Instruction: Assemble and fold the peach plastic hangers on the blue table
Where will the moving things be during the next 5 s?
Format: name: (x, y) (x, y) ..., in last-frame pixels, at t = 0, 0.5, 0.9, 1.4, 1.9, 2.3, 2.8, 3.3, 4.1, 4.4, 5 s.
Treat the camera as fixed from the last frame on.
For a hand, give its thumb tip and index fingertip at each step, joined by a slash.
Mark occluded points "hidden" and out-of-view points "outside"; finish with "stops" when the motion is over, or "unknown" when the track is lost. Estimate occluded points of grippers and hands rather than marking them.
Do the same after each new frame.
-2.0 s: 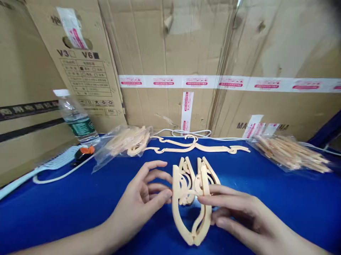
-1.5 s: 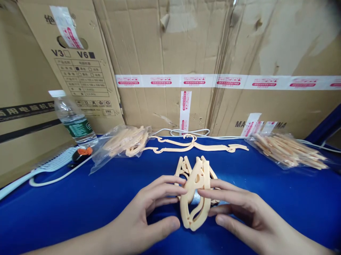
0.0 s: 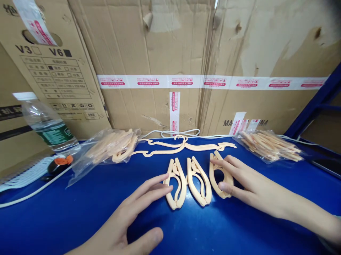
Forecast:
peach folding plastic hanger: (175, 184) (171, 183) (170, 182) (169, 181) (168, 181) (168, 181) (167, 182) (165, 180) (163, 181) stops
peach folding plastic hanger: (199, 182) (194, 182) (191, 180) (190, 181) (189, 181) (189, 181) (189, 181) (187, 181) (184, 181) stops
peach folding plastic hanger: (221, 174) (215, 178) (211, 177) (210, 178) (210, 177) (209, 177) (209, 178) (208, 178) (205, 178) stops
peach folding plastic hanger: (184, 146) (184, 146) (184, 146) (184, 146) (184, 146) (184, 146) (184, 146) (184, 146) (184, 146) (184, 146) (190, 151)
left hand: (156, 231)/(167, 191) (166, 250)/(182, 207) (166, 251)/(182, 207) (164, 250)/(180, 207) (162, 242)/(178, 204) (160, 234)/(176, 203) (158, 224)/(171, 201) (159, 238)/(174, 199) (154, 202)/(162, 183) stops
right hand: (219, 182)/(210, 160) (214, 200)/(204, 165) (209, 199)/(202, 165) (208, 199)/(201, 166) (207, 200)/(201, 165) (210, 200)/(201, 167) (213, 200)/(201, 168) (213, 200)/(197, 174) (217, 165)/(209, 153) (215, 162)/(208, 147) (218, 159)/(213, 158)

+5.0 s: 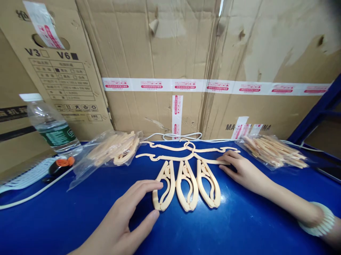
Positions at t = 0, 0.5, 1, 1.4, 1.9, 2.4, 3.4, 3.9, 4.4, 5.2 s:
peach folding plastic hanger: (192, 155) (199, 146) (207, 145) (187, 170) (183, 166) (181, 163) (186, 200) (179, 217) (181, 213) (187, 207)
left hand: (154, 211)/(163, 186) (154, 207)/(162, 185) (148, 188)/(148, 167) (152, 205)/(154, 171) (149, 184)/(153, 176) (149, 185)/(152, 177) (154, 189)/(152, 185) (161, 197)/(161, 193) (163, 208)/(159, 197) (164, 249)/(175, 202)
right hand: (220, 164)/(216, 163) (225, 157)/(226, 159) (236, 163)/(232, 157) (227, 182)/(216, 178) (237, 176)/(223, 168) (233, 176)/(222, 169) (226, 171)/(219, 165) (210, 225)/(199, 217) (215, 249)/(198, 212) (219, 251)/(199, 207)

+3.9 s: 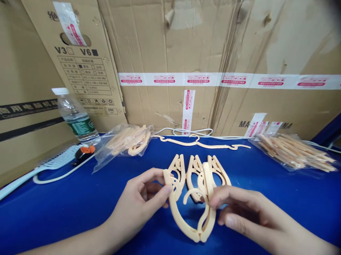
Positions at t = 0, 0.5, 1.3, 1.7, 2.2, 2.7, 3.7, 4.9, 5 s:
peach folding plastic hanger: (175, 175) (175, 175) (175, 175) (175, 175) (175, 175) (172, 172) (166, 167) stops
peach folding plastic hanger: (196, 176) (196, 176) (196, 176) (196, 176) (196, 176) (196, 176) (185, 168) (182, 170) (182, 170)
peach folding plastic hanger: (219, 175) (219, 175) (219, 175) (219, 175) (219, 175) (219, 175) (203, 170) stops
peach folding plastic hanger: (192, 204) (193, 201) (199, 196) (199, 199) (239, 165) (242, 179) (223, 171) stops
left hand: (174, 185)/(174, 182) (176, 195)/(172, 184) (178, 230)/(189, 190) (174, 234)/(188, 193) (179, 211)/(192, 191) unknown
right hand: (222, 214)/(211, 207) (227, 236)/(210, 202) (231, 238)/(211, 198) (233, 245)/(211, 205) (246, 169)/(233, 164) (251, 197)/(234, 174) (225, 189)/(214, 164) (226, 187)/(219, 164) (225, 187)/(219, 164)

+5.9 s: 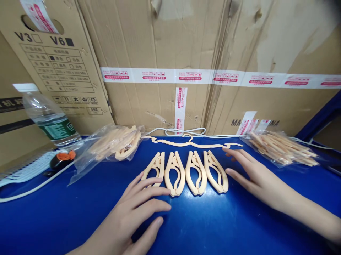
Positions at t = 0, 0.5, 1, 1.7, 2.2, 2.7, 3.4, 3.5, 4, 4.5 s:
peach folding plastic hanger: (190, 143) (191, 143) (200, 139) (209, 138) (202, 156) (197, 153) (191, 153) (191, 153) (190, 156) (198, 219)
left hand: (155, 213)/(170, 210) (155, 216)/(171, 214) (157, 216)/(172, 215) (146, 180)/(144, 159) (138, 174)/(128, 148) (151, 187)/(155, 166) (152, 180)/(153, 173) (152, 181)/(153, 174) (151, 181)/(152, 172) (164, 195)/(162, 191)
right hand: (226, 167)/(220, 150) (222, 157)/(216, 146) (226, 150)/(228, 154) (246, 162)/(250, 165) (241, 170)/(247, 177) (237, 174)/(234, 172) (255, 172)/(240, 164) (254, 172)/(238, 163) (241, 168)/(232, 158) (229, 181)/(228, 171)

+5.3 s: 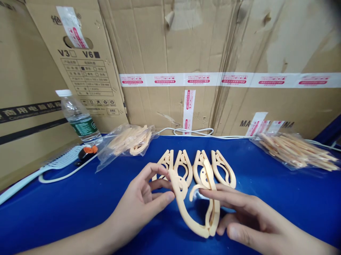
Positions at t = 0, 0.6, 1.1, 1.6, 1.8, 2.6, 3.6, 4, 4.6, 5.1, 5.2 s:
peach folding plastic hanger: (163, 167) (163, 167) (163, 167) (163, 167) (163, 167) (163, 167) (163, 167) (163, 167) (163, 168) (167, 146) (167, 145)
peach folding plastic hanger: (183, 168) (183, 168) (183, 168) (183, 168) (183, 168) (183, 168) (183, 168) (183, 168) (185, 170) (184, 146) (184, 145)
peach folding plastic hanger: (201, 166) (201, 166) (201, 166) (201, 166) (201, 166) (201, 166) (201, 166) (201, 166) (207, 173) (200, 148) (200, 146)
peach folding plastic hanger: (223, 170) (223, 170) (223, 170) (223, 170) (223, 170) (223, 170) (223, 170) (223, 170) (224, 170) (215, 147) (214, 145)
peach folding plastic hanger: (197, 201) (203, 192) (204, 193) (203, 196) (203, 196) (236, 161) (246, 165) (247, 169) (253, 172) (236, 149) (234, 147)
left hand: (177, 191)/(168, 180) (179, 216)/(189, 187) (183, 234)/(191, 179) (183, 245)/(192, 187) (181, 252)/(192, 193) (179, 247)/(192, 195) (166, 196)/(177, 187) (165, 196)/(178, 189) (189, 225)/(193, 183) (195, 173)/(192, 151) (194, 171)/(192, 150)
right hand: (226, 228)/(207, 194) (227, 229)/(207, 189) (229, 240)/(208, 191) (232, 248)/(205, 199) (234, 250)/(207, 201) (243, 174)/(228, 161) (238, 167)/(238, 167) (239, 179)/(232, 166) (219, 211)/(207, 171) (202, 167)/(196, 149) (200, 163)/(196, 146)

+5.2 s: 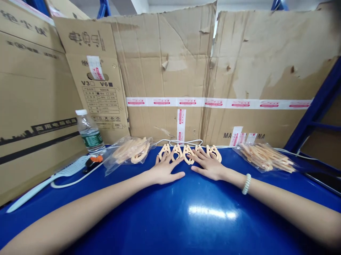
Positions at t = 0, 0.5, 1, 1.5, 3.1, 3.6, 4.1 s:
peach folding plastic hanger: (214, 154) (212, 154) (212, 154) (212, 154) (224, 163) (230, 156) (208, 210)
clear empty plastic bag: (123, 154) (129, 150) (176, 172) (198, 208) (202, 203) (202, 202) (200, 199)
left hand: (185, 175)/(184, 158) (137, 159)/(140, 142) (166, 196)/(174, 190) (189, 245)/(194, 235) (177, 224)/(193, 222) (177, 228)/(195, 215) (175, 229)/(196, 204)
right hand: (190, 169)/(187, 155) (198, 193)/(191, 177) (215, 172)/(208, 166) (196, 209)/(190, 182) (236, 168)/(220, 160) (241, 151)/(242, 145) (241, 240)/(229, 235)

